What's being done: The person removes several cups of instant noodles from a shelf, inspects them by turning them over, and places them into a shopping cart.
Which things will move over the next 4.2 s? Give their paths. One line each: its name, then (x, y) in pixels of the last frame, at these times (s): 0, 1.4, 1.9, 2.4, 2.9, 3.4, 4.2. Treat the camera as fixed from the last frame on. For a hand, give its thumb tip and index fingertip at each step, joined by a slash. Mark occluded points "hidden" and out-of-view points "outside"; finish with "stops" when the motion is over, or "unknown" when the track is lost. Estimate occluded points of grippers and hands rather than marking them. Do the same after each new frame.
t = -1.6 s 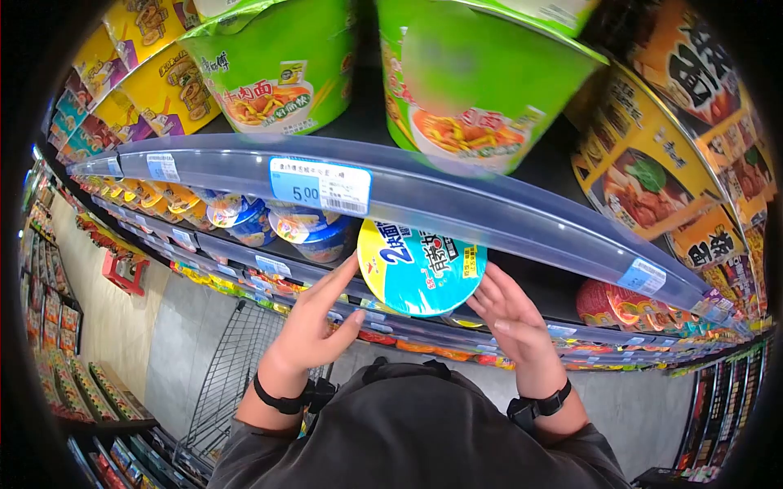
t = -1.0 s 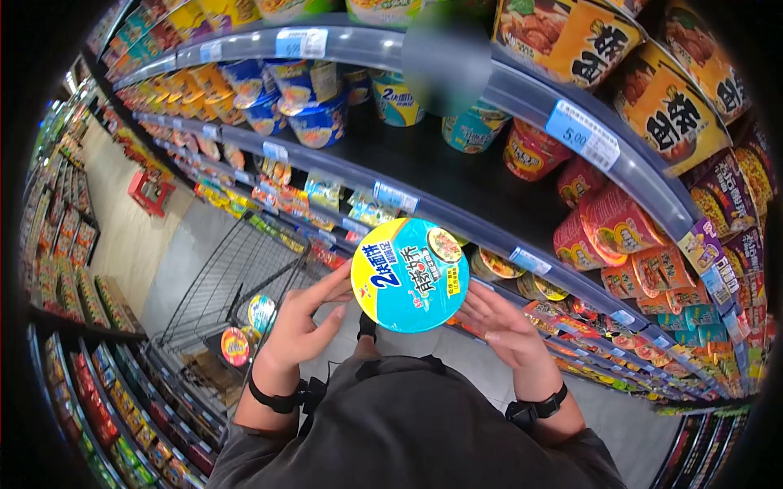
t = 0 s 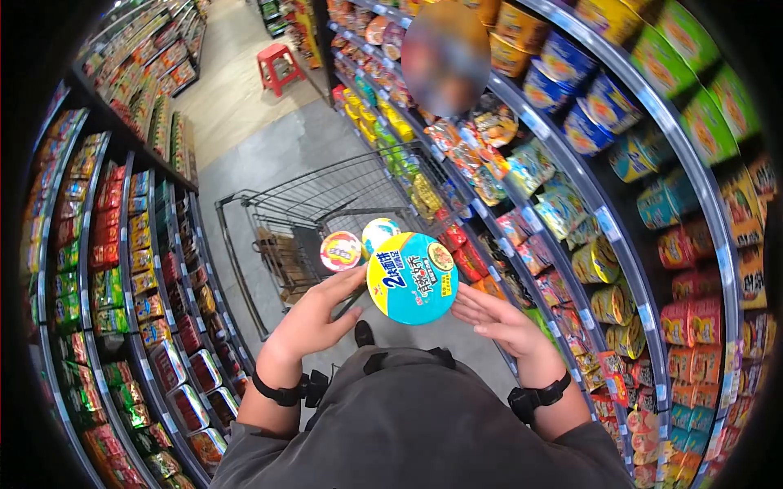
teal and yellow instant noodle cup: (412, 279) (372, 223) (381, 233) (377, 226) stops
pink instant noodle cup: (341, 251) (341, 251) (341, 251) (344, 246) (342, 253) (315, 240) (371, 232)
left hand: (357, 313)/(369, 266) (346, 219)/(351, 209) (361, 224)/(361, 223) (334, 229)/(335, 226) (324, 252)/(326, 247) (294, 244)/(295, 230) (359, 268)/(362, 197)
right hand: (477, 331)/(456, 285) (398, 216)/(394, 215) (403, 220)/(398, 223) (398, 211)/(395, 212) (357, 260)/(354, 263) (339, 243)/(338, 247) (424, 253)/(407, 239)

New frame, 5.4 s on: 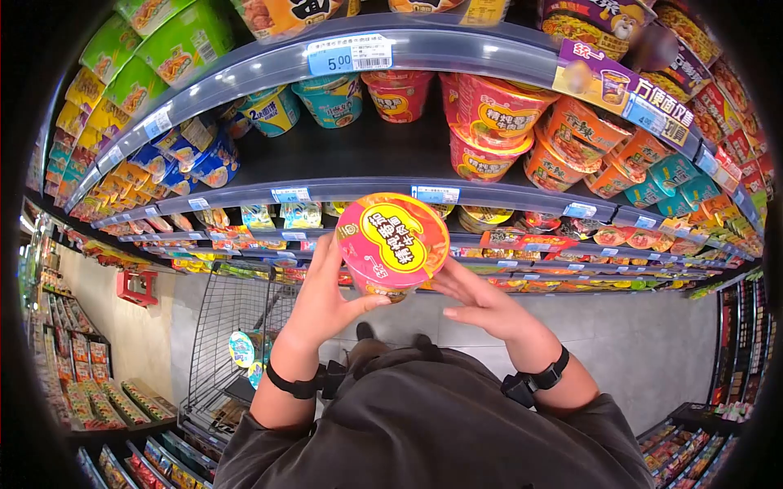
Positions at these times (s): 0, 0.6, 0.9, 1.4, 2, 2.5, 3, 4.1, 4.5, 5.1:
teal and yellow instant noodle cup: (243, 350) (243, 350) (243, 350) (243, 350) (243, 350) (243, 350) (243, 350) (243, 350) (243, 348) (228, 356)
pink instant noodle cup: (391, 244) (386, 139) (388, 150) (392, 141) (397, 136) stops
left hand: (388, 304)/(357, 228) (381, 181)/(350, 117) (377, 173)/(367, 128) (381, 175)/(362, 129) (310, 277)/(307, 255) (225, 365)/(227, 367) (190, 426)/(195, 429) (206, 395)/(208, 393) (234, 365)/(232, 361) (214, 370)/(211, 362)
right hand: (444, 317)/(433, 252) (435, 203)/(436, 143) (432, 191)/(437, 137) (454, 214)/(448, 159) (448, 291)/(427, 273) (340, 333)/(337, 336) (225, 387)/(231, 391) (216, 342)/(221, 341) (242, 340)/(250, 331) (228, 348)/(236, 342)

